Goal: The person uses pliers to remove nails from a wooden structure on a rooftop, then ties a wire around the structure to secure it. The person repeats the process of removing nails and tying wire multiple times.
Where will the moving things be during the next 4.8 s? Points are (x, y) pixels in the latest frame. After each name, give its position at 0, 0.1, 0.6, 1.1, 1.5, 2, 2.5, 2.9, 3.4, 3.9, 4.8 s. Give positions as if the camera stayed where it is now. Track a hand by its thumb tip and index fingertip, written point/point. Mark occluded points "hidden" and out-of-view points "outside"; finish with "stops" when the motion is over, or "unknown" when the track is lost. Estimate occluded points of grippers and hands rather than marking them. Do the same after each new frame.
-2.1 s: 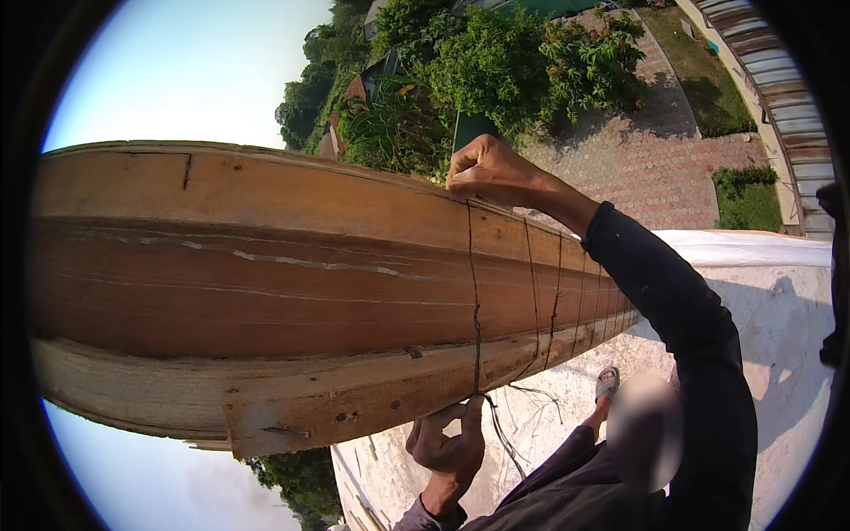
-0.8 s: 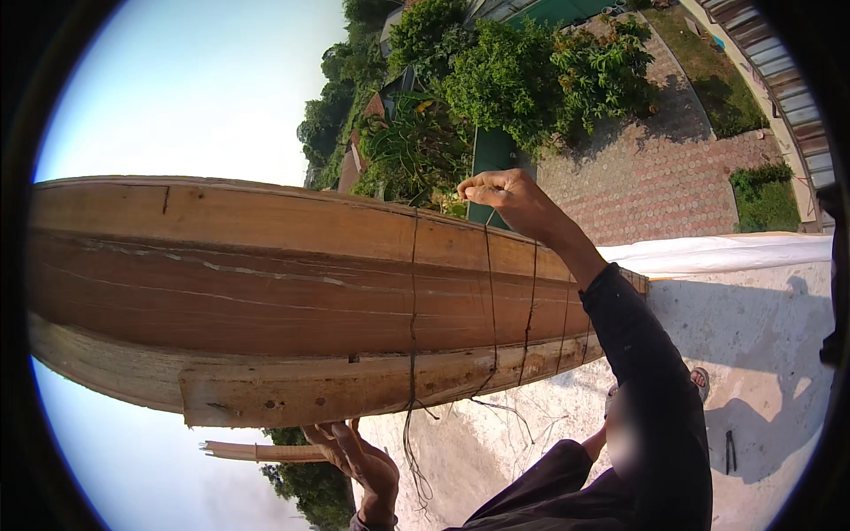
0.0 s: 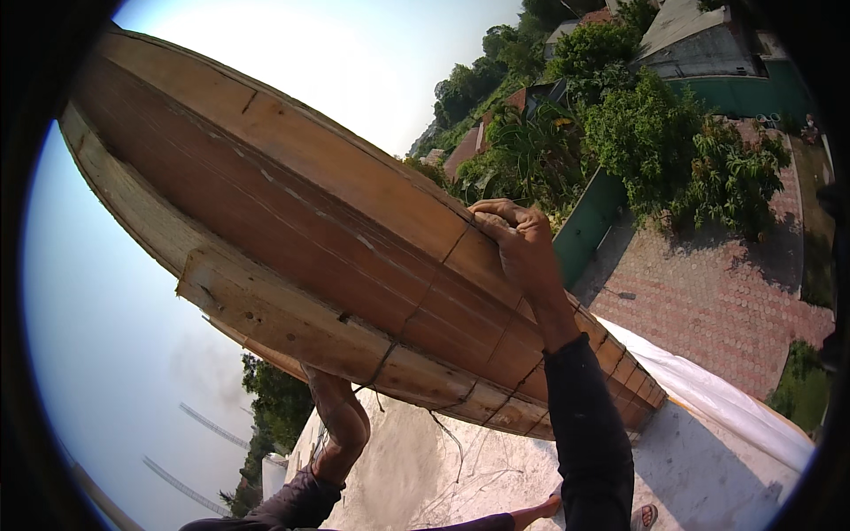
black long-handled pliers: outside outside outside outside outside outside outside outside outside (400, 517) (407, 438)
dark tie wire loop: (396, 341) (396, 341) (396, 341) (396, 341) (396, 341) (396, 341) (396, 341) (396, 341) (396, 341) (410, 383) (414, 379)
left hand: (309, 371)/(310, 339) (307, 370)/(308, 338) (300, 383)/(292, 351) (428, 486)/(436, 478) (451, 468)/(450, 464) (457, 498)/(455, 496) (465, 508)/(469, 504) (473, 502)/(482, 496) (362, 386)/(393, 387) (363, 372)/(392, 378) (371, 373)/(395, 382)
right hand: (480, 218)/(473, 213) (477, 217)/(470, 212) (500, 246)/(503, 235) outside outside unknown

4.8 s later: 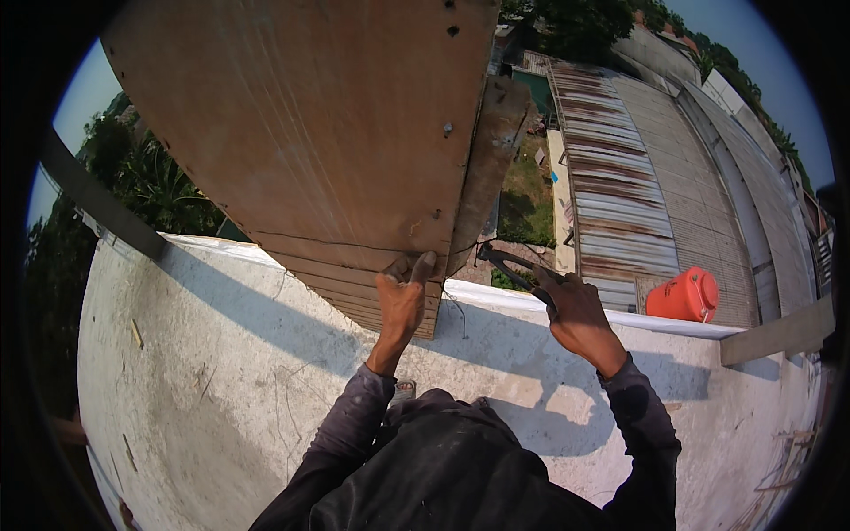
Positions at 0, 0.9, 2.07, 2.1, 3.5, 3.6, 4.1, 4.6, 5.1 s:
black long-handled pliers: (515, 268) (511, 266) (513, 311) (515, 309) (517, 290) (523, 286) (556, 320) (534, 270) (524, 267)
dark tie wire loop: (449, 255) (448, 254) (466, 255) stops
left hand: (431, 257)/(433, 265) (432, 259)/(435, 265) (498, 269)/(498, 262) (500, 267)/(506, 262) (512, 261)/(514, 275) (508, 260)/(512, 274) (489, 263)/(492, 256) (479, 264)/(491, 271) (483, 266)/(492, 276)
right hand: (555, 307)/(543, 269) (543, 296)/(539, 263) (512, 328)/(505, 342) (516, 326)/(509, 342) (546, 312)/(531, 314) (549, 316)/(543, 317) (571, 353)/(565, 340) (555, 308)/(552, 285) (552, 301)/(548, 281)

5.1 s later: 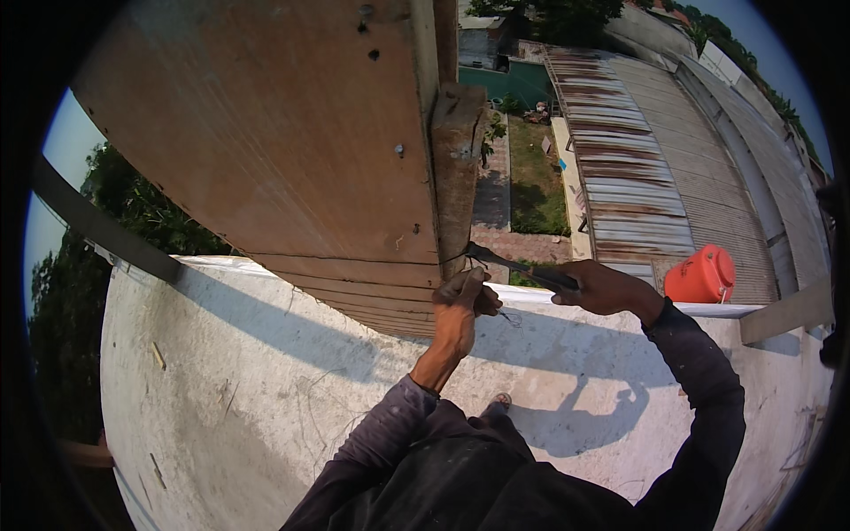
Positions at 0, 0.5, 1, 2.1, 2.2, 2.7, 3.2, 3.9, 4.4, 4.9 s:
black long-handled pliers: (521, 268) (500, 293) (469, 305) (482, 289) (488, 295) (516, 307) (485, 313) (490, 324) (511, 304) (511, 298)
dark tie wire loop: (456, 258) (450, 260) (442, 261) (439, 261) (439, 260) (450, 257) stops
left hand: (477, 272)/(489, 280) (473, 268)/(485, 271) (488, 282)/(494, 271) (503, 257)/(499, 269) (503, 261)/(499, 269) (498, 249)/(504, 267) (489, 262)/(489, 289) (486, 268)/(498, 280) (491, 266)/(506, 264) (487, 264)/(500, 260)
right hand: (551, 302)/(547, 280) (508, 338)/(519, 336) (459, 336)/(459, 335) (484, 311)/(485, 290) (489, 317)/(489, 296) (523, 344)/(531, 318) (483, 348)/(481, 335) (495, 356)/(480, 361) (522, 336)/(530, 345) (532, 324)/(537, 331)

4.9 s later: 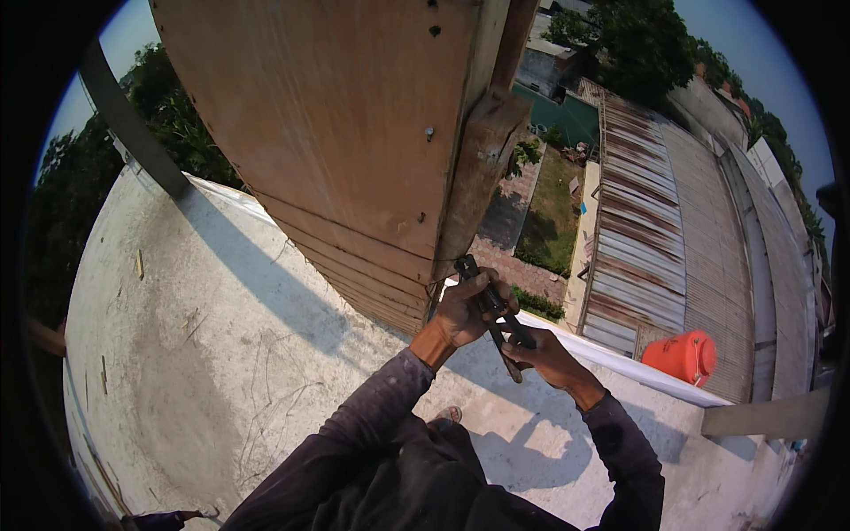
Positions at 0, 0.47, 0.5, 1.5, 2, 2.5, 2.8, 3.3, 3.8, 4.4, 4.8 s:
black long-handled pliers: (494, 316) (501, 320) (506, 322) (525, 292) (483, 308) (487, 330) (462, 314) (469, 330) (529, 298) (532, 248) (530, 280)
left hand: (481, 276)/(495, 277) (487, 266)/(486, 283) (489, 261)/(487, 279) (503, 248)/(510, 264) (501, 285)/(499, 286) (490, 274)/(500, 281) (483, 286)/(476, 296) (484, 279)/(490, 295) (501, 244)/(508, 265) (498, 220)/(513, 231) (506, 247)/(517, 257)
right hand: (506, 348)/(508, 356) (503, 354)/(508, 364) (512, 350)/(518, 362) (556, 328)/(566, 304) (485, 335)/(499, 317) (480, 356)/(484, 374) (451, 344)/(456, 348) (467, 360)/(456, 369) (557, 332)/(567, 290) (592, 244)/(579, 222) (570, 312)/(560, 292)

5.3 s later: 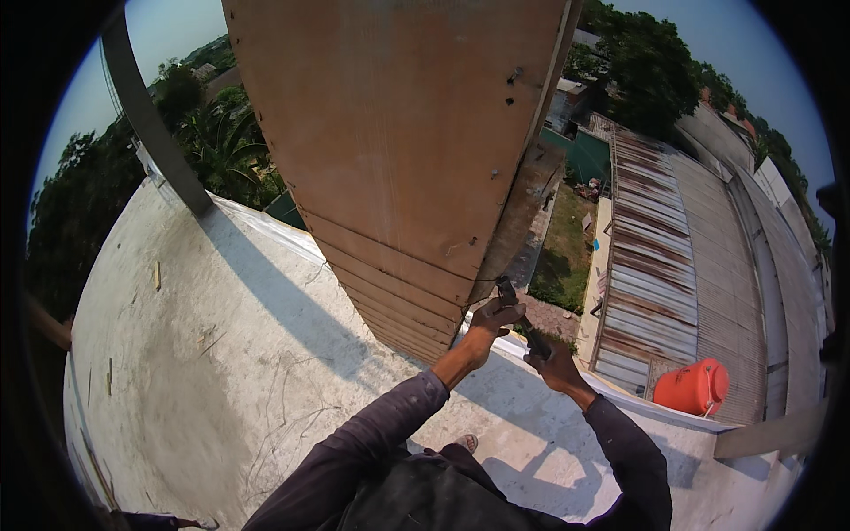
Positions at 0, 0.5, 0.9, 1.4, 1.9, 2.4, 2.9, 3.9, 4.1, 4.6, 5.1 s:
black long-handled pliers: (523, 320) (523, 337) (533, 333) (551, 412) (514, 498) outside outside outside stops
dark tie wire loop: (483, 280) (487, 280) (479, 283) (473, 289) (474, 308) stops
left hand: (521, 308)/(521, 306) (521, 307)/(525, 307) (509, 307)/(497, 304) (480, 297)/(465, 296) (490, 294)/(467, 292) (476, 451)/(464, 444) (447, 493)/(445, 486) outside outside outside outside/(466, 530)
right hand: (525, 360)/(530, 353) (534, 371)/(530, 374) (542, 361)/(536, 365) (548, 430)/(542, 427) (503, 503)/(497, 508) outside outside outside outside outside unknown

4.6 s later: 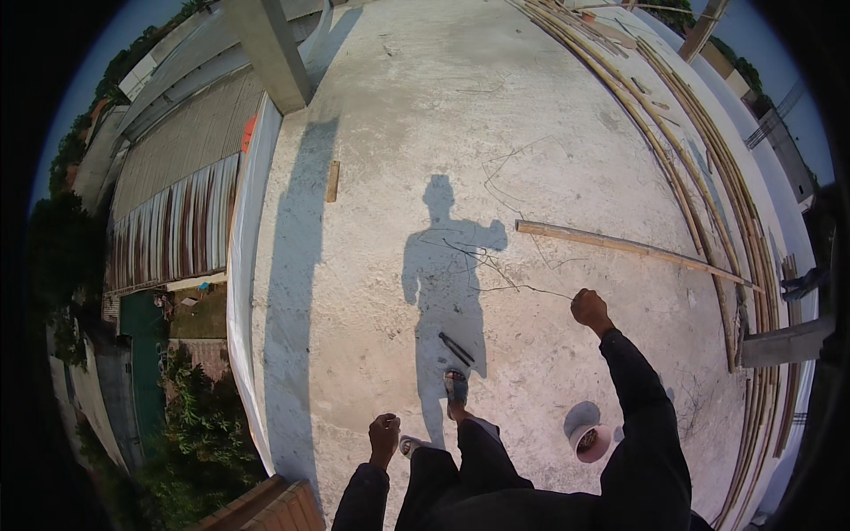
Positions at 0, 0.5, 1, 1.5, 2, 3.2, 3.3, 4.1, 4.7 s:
long thin tie wire: (505, 279) (513, 413) (474, 310) (315, 466) (270, 447) outside outside (190, 520) (158, 505)
left hand: (397, 418)/(395, 417) (369, 484)/(369, 480) (358, 481)/(358, 476) (318, 421)/(380, 390) (206, 453)/(201, 450) outside outside outside outside
right hand: (571, 297)/(579, 296) (606, 353)/(613, 346) (602, 339)/(613, 320) (475, 452)/(489, 426) (389, 327)/(407, 324) (298, 393)/(304, 393) (290, 390)/(296, 390) (187, 478)/(193, 475) (93, 421)/(95, 420)

